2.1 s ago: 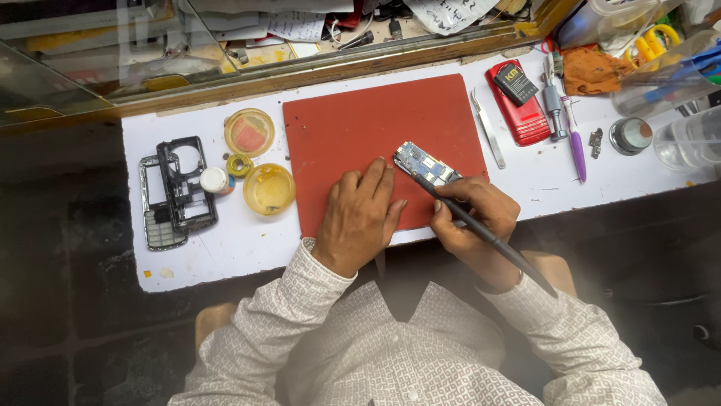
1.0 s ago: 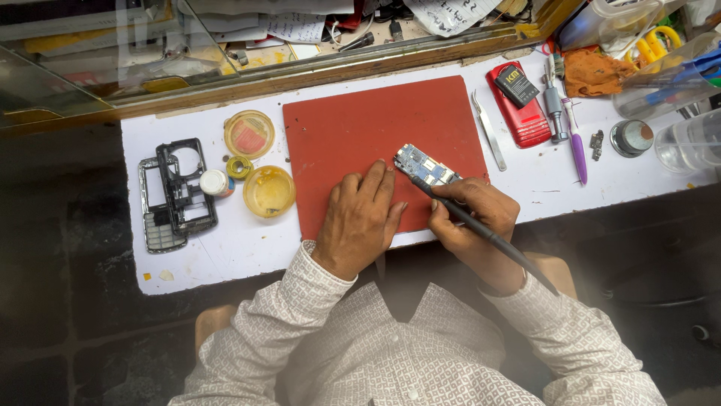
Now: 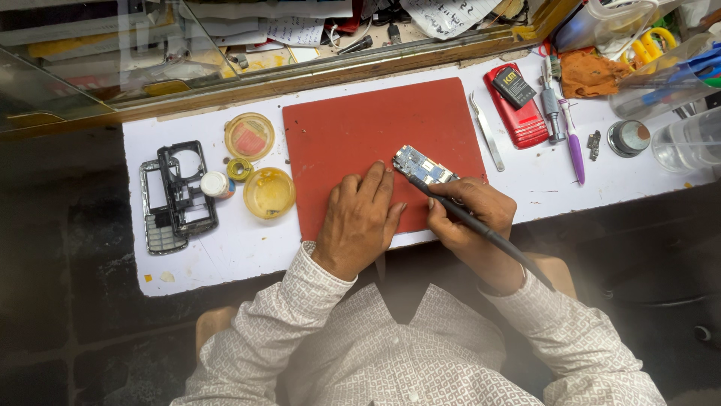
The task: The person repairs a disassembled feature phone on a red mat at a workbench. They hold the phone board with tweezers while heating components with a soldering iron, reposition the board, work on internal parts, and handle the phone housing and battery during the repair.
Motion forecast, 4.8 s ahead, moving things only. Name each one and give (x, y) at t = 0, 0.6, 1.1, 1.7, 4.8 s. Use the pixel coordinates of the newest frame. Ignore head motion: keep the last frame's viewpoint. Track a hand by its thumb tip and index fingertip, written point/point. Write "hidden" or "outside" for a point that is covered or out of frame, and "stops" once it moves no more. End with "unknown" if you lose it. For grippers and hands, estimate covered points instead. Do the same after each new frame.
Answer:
black soldering iron: (462, 215) (517, 188) (557, 184) (571, 178) outside
left hand: (400, 207)/(387, 170) (386, 191)/(378, 168) (377, 164)/(372, 161) (370, 156)/(365, 158) unknown
right hand: (438, 198)/(436, 185) (490, 173)/(492, 163) (537, 170)/(543, 156) (555, 163)/(561, 151) outside

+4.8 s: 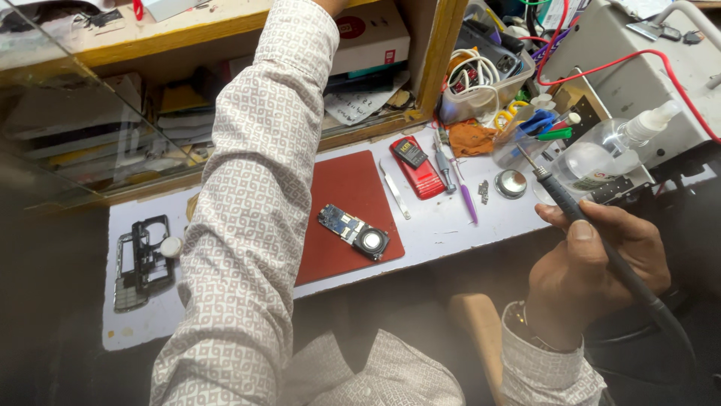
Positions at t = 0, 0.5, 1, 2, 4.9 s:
black soldering iron: (588, 226) (590, 227) (586, 226) (421, 208) (538, 213)
right hand: (589, 227)/(593, 211) (593, 230)/(599, 215) (588, 231)/(592, 214) (384, 206)/(397, 182) (495, 203)/(523, 198)

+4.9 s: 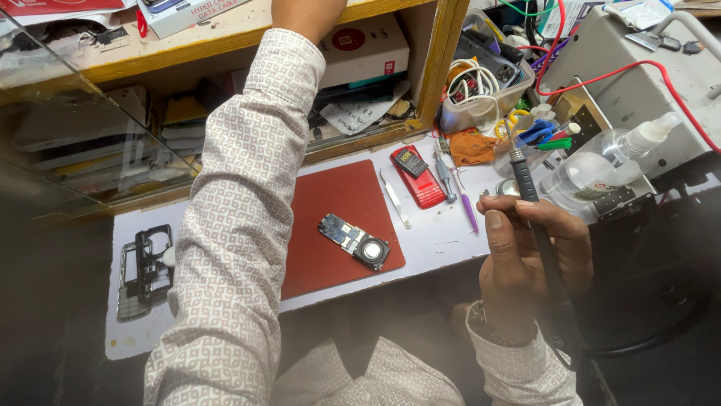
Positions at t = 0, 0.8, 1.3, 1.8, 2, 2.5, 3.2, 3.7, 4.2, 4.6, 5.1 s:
black soldering iron: (537, 223) (539, 223) (404, 235) (384, 234) (386, 232) (381, 237) (383, 235) (379, 242) (369, 250) (373, 248) (382, 237)
right hand: (495, 213)/(523, 208) (498, 213)/(527, 207) (370, 232)/(377, 210) (351, 237)/(354, 220) (351, 233)/(356, 215) (351, 238)/(356, 221) (356, 241)/(362, 222) (355, 242)/(356, 227) (354, 248)/(344, 232) (354, 246)/(348, 227) (358, 240)/(357, 223)

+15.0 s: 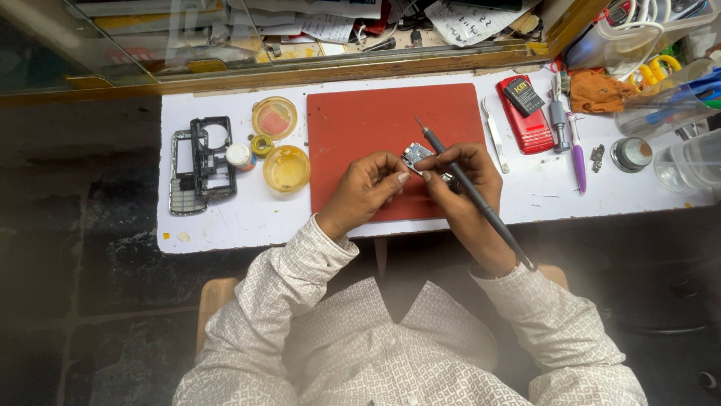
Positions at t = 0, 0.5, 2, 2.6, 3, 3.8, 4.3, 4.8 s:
black soldering iron: (460, 176) (455, 181) (455, 183) (633, 163) (675, 166) (614, 160) (493, 170) (495, 168)
metal tweezers: (496, 135) (496, 135) (496, 135) (496, 135) (466, 125) (401, 101) (377, 164) (395, 176)
short thin wire: (413, 170) (414, 176) (416, 177) hidden hidden hidden (436, 158) (439, 158)
left hand: (404, 176)/(406, 176) (408, 182)/(412, 183) (410, 185)/(411, 184) (441, 152)/(437, 148) (489, 143)/(481, 140) (406, 104)/(397, 93) (368, 164)/(357, 155) (384, 183)/(383, 172)
right hand: (431, 173)/(444, 158) (422, 178)/(436, 160) (422, 179)/(434, 163) (571, 134)/(617, 130) (617, 138)/(671, 141) (559, 136)/(606, 126) (455, 158)/(476, 142) (458, 158)/(479, 144)

